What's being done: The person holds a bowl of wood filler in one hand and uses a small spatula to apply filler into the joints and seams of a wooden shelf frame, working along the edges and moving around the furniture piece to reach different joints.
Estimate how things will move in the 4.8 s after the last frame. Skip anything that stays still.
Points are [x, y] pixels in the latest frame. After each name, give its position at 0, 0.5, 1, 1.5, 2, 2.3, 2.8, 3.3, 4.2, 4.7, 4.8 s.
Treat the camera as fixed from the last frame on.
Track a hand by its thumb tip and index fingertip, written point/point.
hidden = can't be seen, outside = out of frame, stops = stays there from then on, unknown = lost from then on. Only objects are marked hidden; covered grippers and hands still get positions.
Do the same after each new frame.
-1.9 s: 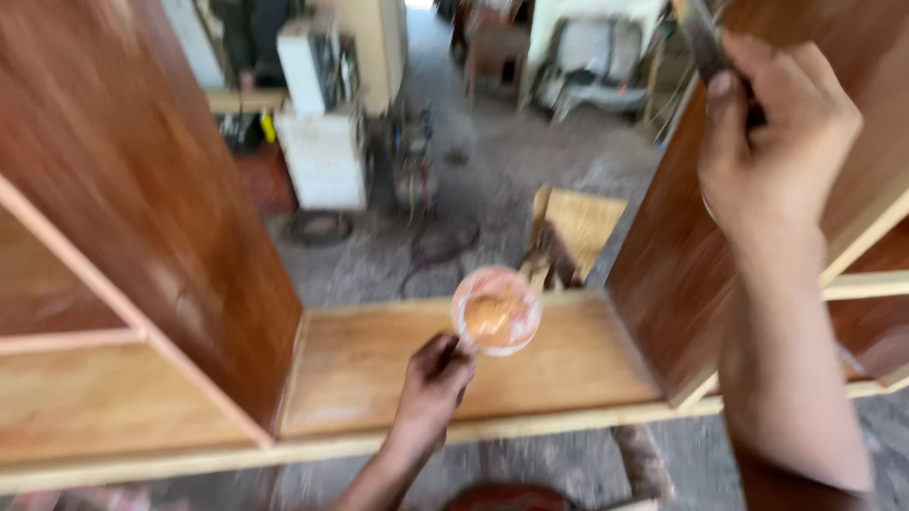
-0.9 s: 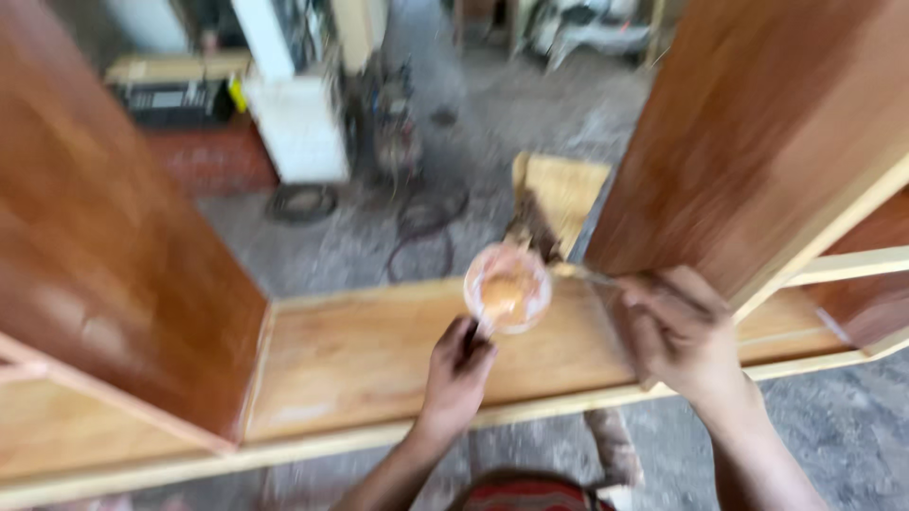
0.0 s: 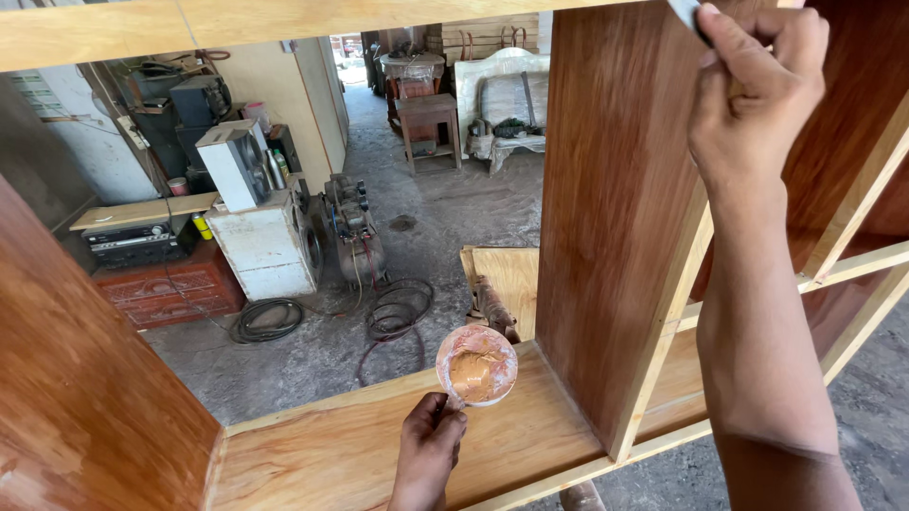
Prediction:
pink plastic bowl of wood filler with handle: [476, 365] [477, 356] [479, 353] [484, 349] [487, 349] [484, 351] [486, 352] [488, 354] stops
small black-handled spatula: [696, 20] [698, 11] [704, 22] [677, 36] [668, 32] [695, 18] [734, 17] [706, 36] [691, 32] [664, 35] [703, 26]
left hand: [462, 416]/[462, 408] [462, 407]/[462, 400] [462, 403]/[463, 398] [467, 398]/[467, 392] stops
right hand: [719, 47]/[696, 18] [717, 48]/[704, 10] [708, 61]/[693, 26] [691, 59]/[685, 28] [680, 63]/[674, 22] [699, 56]/[687, 10] [745, 43]/[733, 12] [733, 50]/[724, 20] [733, 47]/[725, 11] [708, 54]/[691, 24] [705, 58]/[693, 21]

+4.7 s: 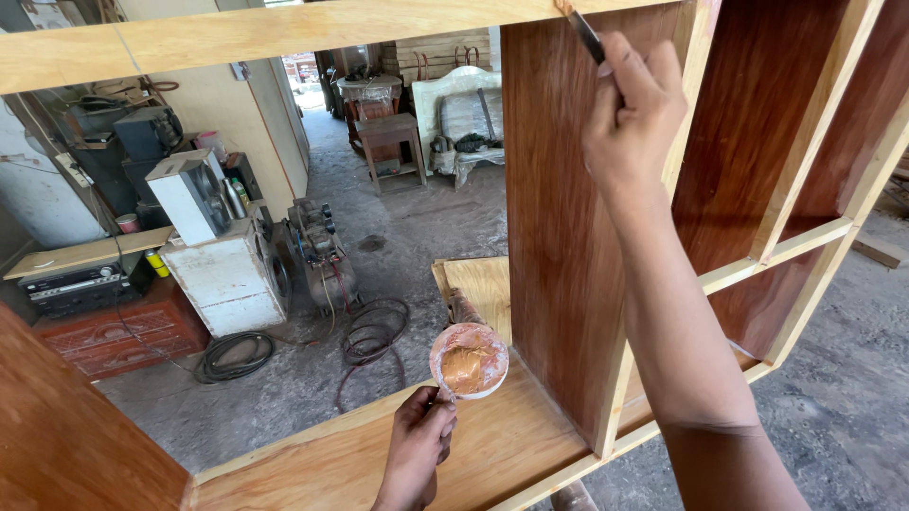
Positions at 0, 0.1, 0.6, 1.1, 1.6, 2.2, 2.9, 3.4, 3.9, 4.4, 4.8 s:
pink plastic bowl of wood filler with handle: [469, 361] [467, 361] [465, 364] [490, 362] [500, 356] [515, 352] [512, 338] [516, 341] [523, 342] [512, 368] [522, 376]
small black-handled spatula: [592, 44] [625, 34] [599, 84] [747, 32] [736, 7] outside [768, 22] [770, 16] [729, 124] [696, 213] [671, 218]
left hand: [451, 406]/[451, 406] [450, 405]/[450, 406] [445, 411]/[446, 410] [469, 405]/[468, 405] [484, 399]/[482, 399] [500, 396]/[497, 395] [498, 382]/[495, 381] [501, 383]/[499, 382] [508, 386]/[506, 385] [498, 410]/[497, 409] [506, 419]/[504, 420]
right hand: [632, 59]/[614, 33] [630, 62]/[616, 30] [624, 112]/[612, 80] [768, 53]/[758, 31] [744, 24]/[734, 10] [786, 22]/outside [777, 30]/outside [773, 33]/outside [768, 28]/[753, 22] [711, 217]/[709, 196] [673, 235]/[677, 209]

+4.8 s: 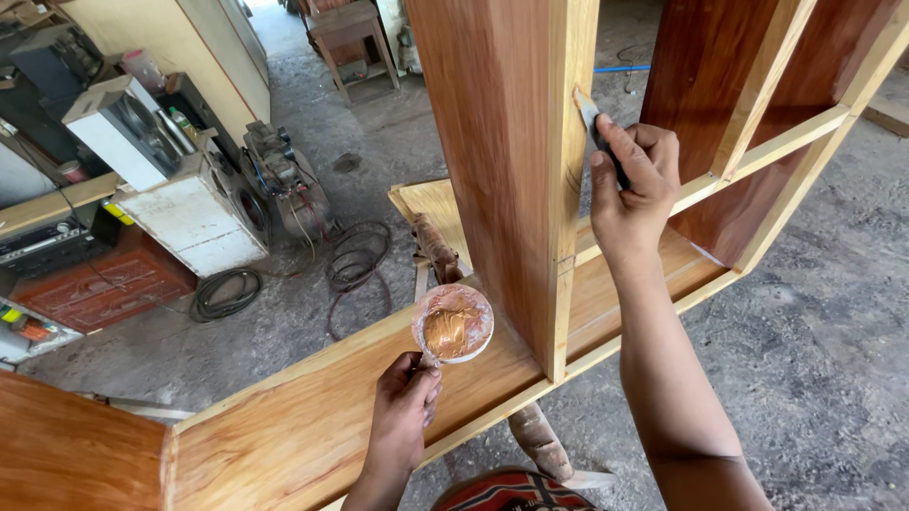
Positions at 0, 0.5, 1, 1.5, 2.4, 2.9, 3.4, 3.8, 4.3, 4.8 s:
pink plastic bowl of wood filler with handle: [453, 324] [451, 328] [432, 346] [443, 345] [446, 345] [448, 345] [447, 352] [452, 353] [471, 351] [476, 350]
small black-handled spatula: [601, 135] [616, 128] [593, 287] [592, 278] [597, 269] [573, 283] [582, 288] [580, 292] [602, 277] [605, 273]
left hand: [435, 370]/[434, 372] [432, 376]/[431, 376] [413, 395]/[409, 393] [421, 393]/[416, 393] [423, 395]/[420, 393] [424, 396]/[422, 393] [422, 400]/[420, 398] [425, 400]/[423, 398] [444, 397]/[442, 397] [451, 393]/[449, 392]
right hand: [604, 156]/[607, 123] [618, 144]/[611, 117] [599, 295]/[595, 280] [591, 292]/[593, 274] [597, 279]/[593, 260] [587, 294]/[583, 276] [578, 304]/[587, 285] [581, 307]/[584, 289] [593, 297]/[602, 278] [600, 289]/[607, 271]

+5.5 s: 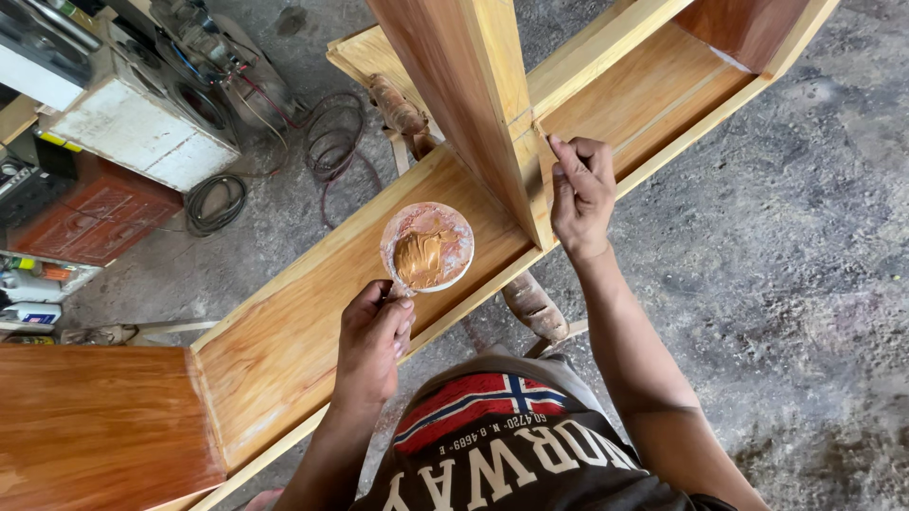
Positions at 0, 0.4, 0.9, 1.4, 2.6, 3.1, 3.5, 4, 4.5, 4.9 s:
pink plastic bowl of wood filler with handle: [428, 247] [431, 247] [431, 251] [432, 252] [432, 249] [440, 267] [438, 288] [443, 318] [448, 322] [432, 297]
small black-handled spatula: [550, 143] [579, 125] [590, 117] [547, 146] [588, 129] [562, 188] [527, 322] [471, 353] [457, 373] [574, 270]
left hand: [408, 301]/[405, 300] [410, 303]/[409, 299] [411, 307]/[412, 301] [412, 309]/[413, 302] [416, 306]/[416, 304] [420, 320]/[423, 316] [414, 337]/[415, 333] [416, 360]/[421, 360] [423, 356]/[432, 355] [414, 340]/[416, 336]
right hand: [567, 156]/[562, 132] [571, 155]/[566, 129] [578, 146]/[574, 121] [560, 151]/[561, 124] [587, 143]/[585, 121] [568, 203]/[563, 185] [542, 336]/[531, 313] [486, 376]/[471, 356] [478, 383]/[462, 371] [590, 294]/[582, 283]

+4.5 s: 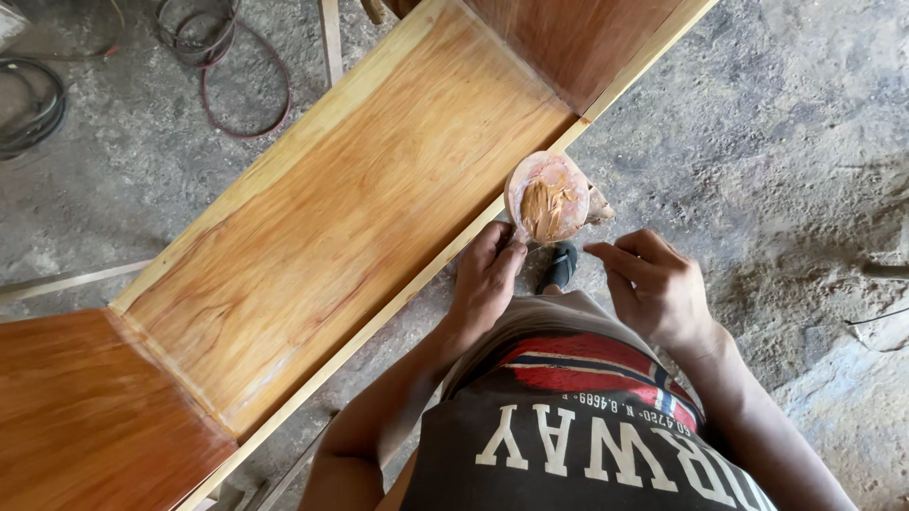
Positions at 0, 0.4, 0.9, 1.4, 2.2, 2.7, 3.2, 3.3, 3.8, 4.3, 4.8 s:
pink plastic bowl of wood filler with handle: [547, 196] [526, 166] [540, 158] [542, 157] [533, 151] [532, 151] [528, 156] [527, 155] [524, 154] [524, 157] [633, 130]
small black-handled spatula: [587, 248] [747, 103] outside outside outside outside outside outside outside [721, 35] [755, 105]
left hand: [520, 241]/[524, 239] [508, 224]/[504, 220] [512, 216]/[511, 211] [514, 216]/[513, 212] [506, 209]/[505, 207] [504, 209]/[503, 207] [501, 210]/[500, 209] [500, 210]/[500, 206] [498, 208]/[497, 206] [503, 213]/[496, 205] [594, 188]/[587, 184]
right hand: [618, 254]/[596, 245] [772, 129]/[760, 117] outside outside outside outside outside outside outside [742, 65]/[722, 33] [766, 125]/[767, 99]

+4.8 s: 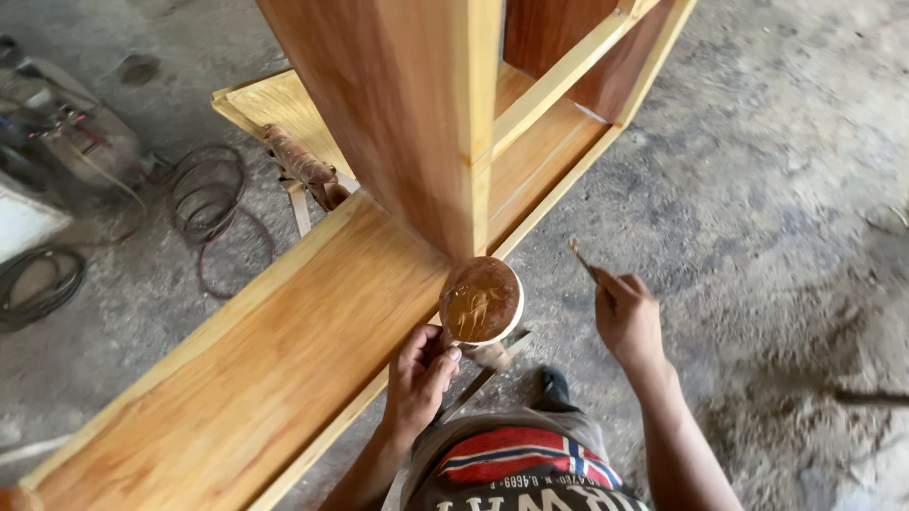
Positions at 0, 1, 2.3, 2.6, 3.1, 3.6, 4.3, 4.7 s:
pink plastic bowl of wood filler with handle: [481, 301] outside outside outside stops
small black-handled spatula: [591, 271] [628, 37] [663, 38] [669, 32] [646, 39] [648, 26] [648, 25] [670, 28]
left hand: [455, 352]/[450, 348] [554, 10]/[537, 18] [563, 27]/[540, 27] [565, 29]/[543, 26] [566, 27]/[550, 28] stops
right hand: [604, 286]/[598, 266] [641, 66]/[635, 28] [681, 46]/[674, 31] [686, 40]/[676, 26] [669, 59]/[652, 34] [671, 42]/[659, 42] [676, 31]/[650, 21] [678, 34]/[657, 33]

